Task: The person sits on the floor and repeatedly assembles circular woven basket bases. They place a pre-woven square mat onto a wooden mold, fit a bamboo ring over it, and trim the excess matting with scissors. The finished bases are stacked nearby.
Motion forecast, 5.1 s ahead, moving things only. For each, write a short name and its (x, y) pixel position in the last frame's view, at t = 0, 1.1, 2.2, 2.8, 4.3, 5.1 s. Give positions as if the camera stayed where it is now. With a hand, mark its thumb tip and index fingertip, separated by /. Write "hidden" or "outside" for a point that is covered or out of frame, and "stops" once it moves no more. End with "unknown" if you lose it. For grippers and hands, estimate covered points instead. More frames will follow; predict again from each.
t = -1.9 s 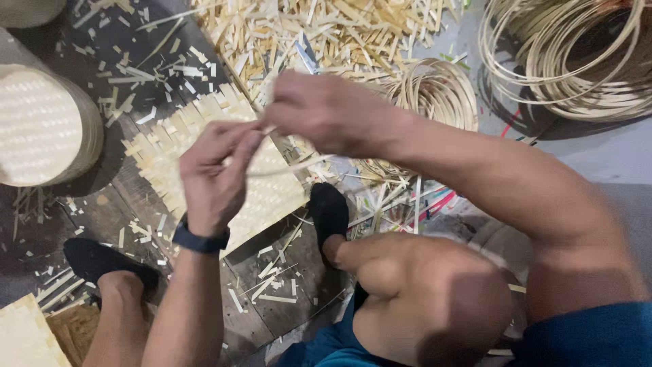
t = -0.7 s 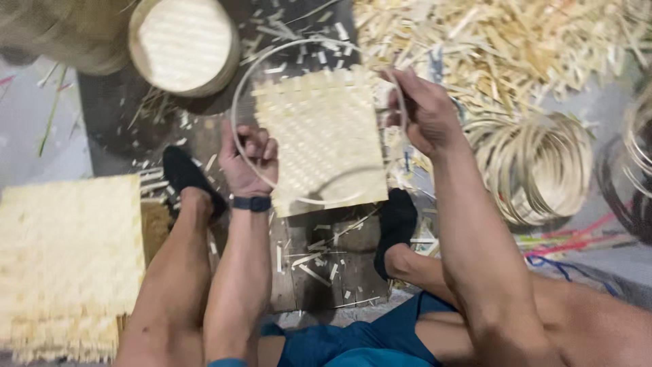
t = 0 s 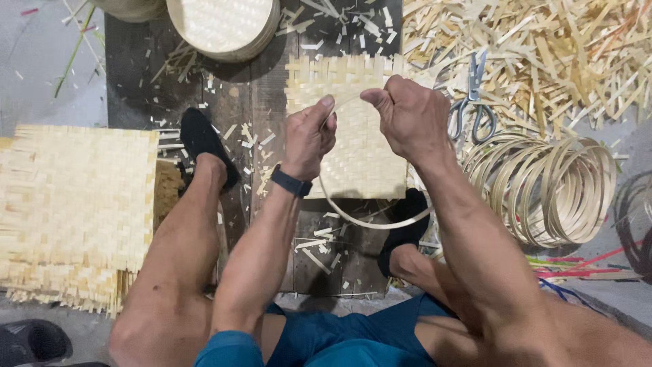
thin bamboo ring: (375, 161) (360, 111) (318, 81) (355, 121) (347, 139) (350, 129)
left hand: (326, 99)/(330, 126) (274, 94)/(285, 111) (242, 99)/(255, 122) (270, 102)/(277, 125) (294, 141)/(290, 140) (312, 100)/(305, 93)
right hand: (360, 96)/(394, 110) (447, 78)/(419, 96) (407, 103)/(389, 137) (435, 84)/(426, 113) (399, 135)/(402, 130) (327, 186)/(330, 145)

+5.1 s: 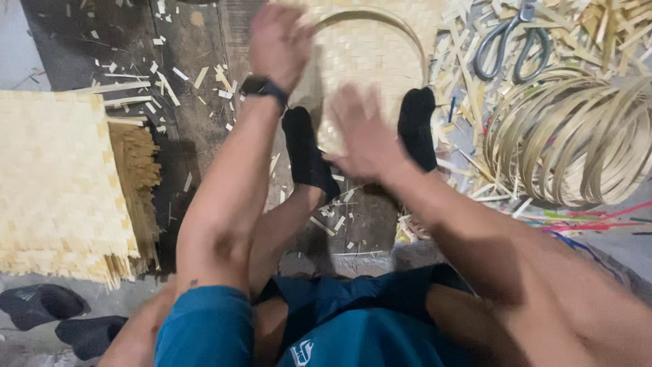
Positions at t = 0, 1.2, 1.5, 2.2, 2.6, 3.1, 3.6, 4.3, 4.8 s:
thin bamboo ring: (365, 77) (364, 89) (369, 90) (361, 100) (359, 68) (359, 68) (373, 102) (382, 89) (384, 101)
woven bamboo mat: (365, 73) (368, 80) (371, 85) (352, 106) (359, 68) (359, 68) (376, 95) (383, 87) (385, 97)
round wooden mold: hidden hidden hidden hidden hidden hidden (374, 82) (380, 89) (383, 101)
left hand: (312, 35)/(302, 21) (355, 2)/(337, 16) (352, 7)/(336, 2) (294, 70)/(296, 78) (263, 71)/(265, 71) (284, 68)/(272, 66) (274, 75)/(278, 87) (301, 87)/(289, 77) (340, 81)/(317, 65)
right hand: (333, 158)/(338, 104) (403, 10)/(403, 41) outside (302, 42)/(337, 43) (534, 17)/outside (434, 120)/(443, 103) (493, 70)/(464, 67) (343, 115)/(399, 42) (363, 139)/(379, 67)

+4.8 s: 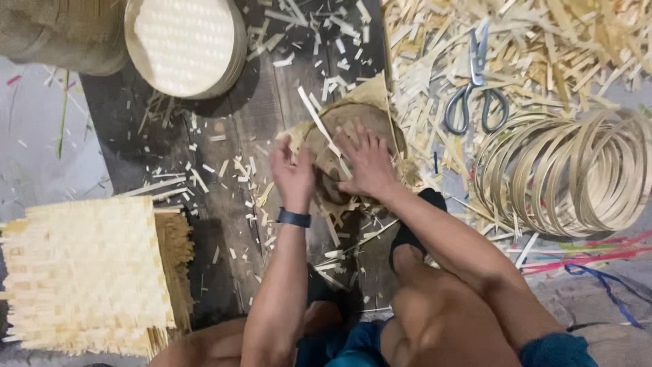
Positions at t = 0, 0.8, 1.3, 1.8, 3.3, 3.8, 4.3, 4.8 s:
thin bamboo ring: (352, 155) (340, 156) (344, 156) (348, 161) (340, 167) (342, 172) (340, 172) (336, 168)
woven bamboo mat: (352, 151) (340, 152) (346, 156) (348, 163) (337, 167) (338, 170) (336, 170) (334, 167)
round wooden mold: (352, 155) (342, 156) (346, 157) (350, 163) (342, 167) (344, 174) (342, 174) (337, 168)
metal scissors: (477, 88) (451, 150) (415, 133) (399, 130) (400, 130) (394, 133) (390, 125) (391, 137)
left hand: (305, 147)/(289, 138) (367, 178)/(314, 131) (362, 187)/(332, 127) (346, 202)/(352, 134) (368, 181)/(305, 157) (361, 209)/(330, 147) (342, 216)/(344, 150) (372, 177)/(311, 151)
right hand: (343, 189)/(341, 129) (443, 162)/(459, 161) (421, 146)/(443, 138) (415, 140)/(436, 133) (412, 139)/(426, 124) (405, 141)/(430, 139) (394, 139)/(418, 117) (392, 149)/(419, 133)

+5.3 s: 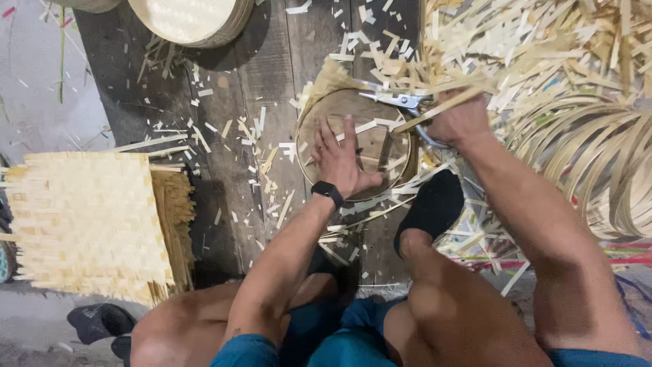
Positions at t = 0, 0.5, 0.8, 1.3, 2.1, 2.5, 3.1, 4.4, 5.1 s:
thin bamboo ring: (354, 145) (348, 144) (352, 144) (352, 144) (366, 143) (365, 146) (361, 153) (358, 134) (398, 101)
woven bamboo mat: (352, 141) (348, 140) (352, 141) (352, 144) hidden hidden hidden hidden (391, 94)
round wooden mold: (357, 146) (351, 146) (355, 145) (356, 147) (359, 154) (366, 156) (362, 154) (365, 132) (408, 92)
metal scissors: (410, 103) (415, 107) (408, 112) (406, 102) (515, 64) stops
left hand: (381, 180)/(347, 115) (372, 175)/(354, 120) (384, 155)/(339, 117) (374, 181)/(366, 119) (368, 99)/(365, 90) (384, 102)/(385, 97) (316, 132)/(312, 131) (330, 173)/(336, 174) (354, 82)/(358, 56)
right hand: (425, 114)/(436, 111) (426, 125)/(460, 127) (414, 114)/(440, 93) (435, 116)/(455, 109) (410, 146)/(417, 140) (414, 149)/(418, 149) (410, 167)/(414, 164) (401, 169)/(406, 156) (380, 115)/(459, 59)

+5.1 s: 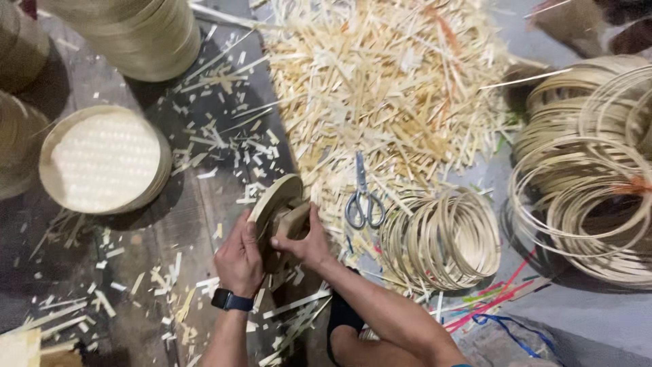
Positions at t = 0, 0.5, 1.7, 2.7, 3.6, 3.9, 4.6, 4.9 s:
thin bamboo ring: (275, 219) (227, 228) (243, 240) (61, 163) (95, 175) stops
woven bamboo mat: (270, 216) (229, 228) (243, 240) (62, 162) (97, 176) stops
round wooden mold: (287, 222) (299, 240) hidden (248, 237) (248, 237) (248, 237) hidden hidden
woven bamboo mat: (18, 349) (18, 349) (18, 349) (18, 349) outside outside (249, 239) (250, 237)
left hand: (248, 221)/(247, 206) (181, 230)/(182, 224) (291, 278)/(288, 256) (104, 213)/(108, 198) outside outside (214, 269)/(187, 272) (214, 271)/(209, 272)
right hand: (272, 242)/(314, 199) (323, 243)/(312, 220) (309, 275)/(309, 270) (301, 274)/(303, 270) (299, 275)/(300, 269) (304, 268)/(306, 267) (301, 242)/(305, 232) (301, 240)/(306, 232)

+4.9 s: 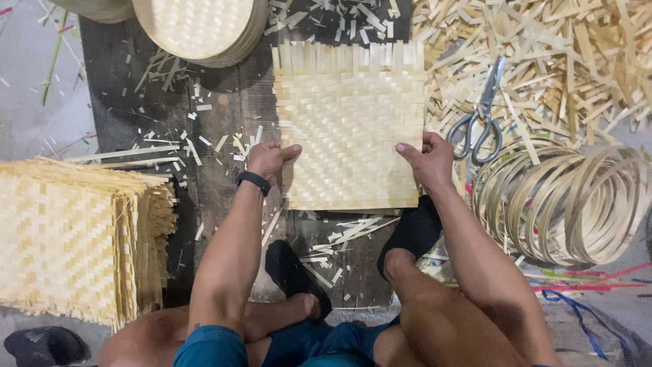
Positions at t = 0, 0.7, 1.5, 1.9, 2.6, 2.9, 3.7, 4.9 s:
woven bamboo mat: (350, 126) (357, 147) stops
thin bamboo ring: hidden (628, 211) (477, 159) (392, 136) (372, 217) (387, 237) hidden hidden
thin bamboo ring: hidden hidden hidden hidden hidden hidden (604, 228) (552, 175)
left hand: (299, 148)/(294, 146) (283, 141)/(265, 136) (301, 135)/(344, 136) (272, 121)/(285, 139) (331, 223)/(342, 213) (327, 174)/(345, 170) (318, 166)/(319, 152) (348, 162)/(350, 143)
right hand: (400, 147)/(409, 140) (589, 210)/(618, 214) outside/(634, 145) (511, 141)/(549, 103) (418, 228)/(409, 212) (385, 187)/(382, 172) (572, 245)/(574, 238) (535, 283)/(521, 266)

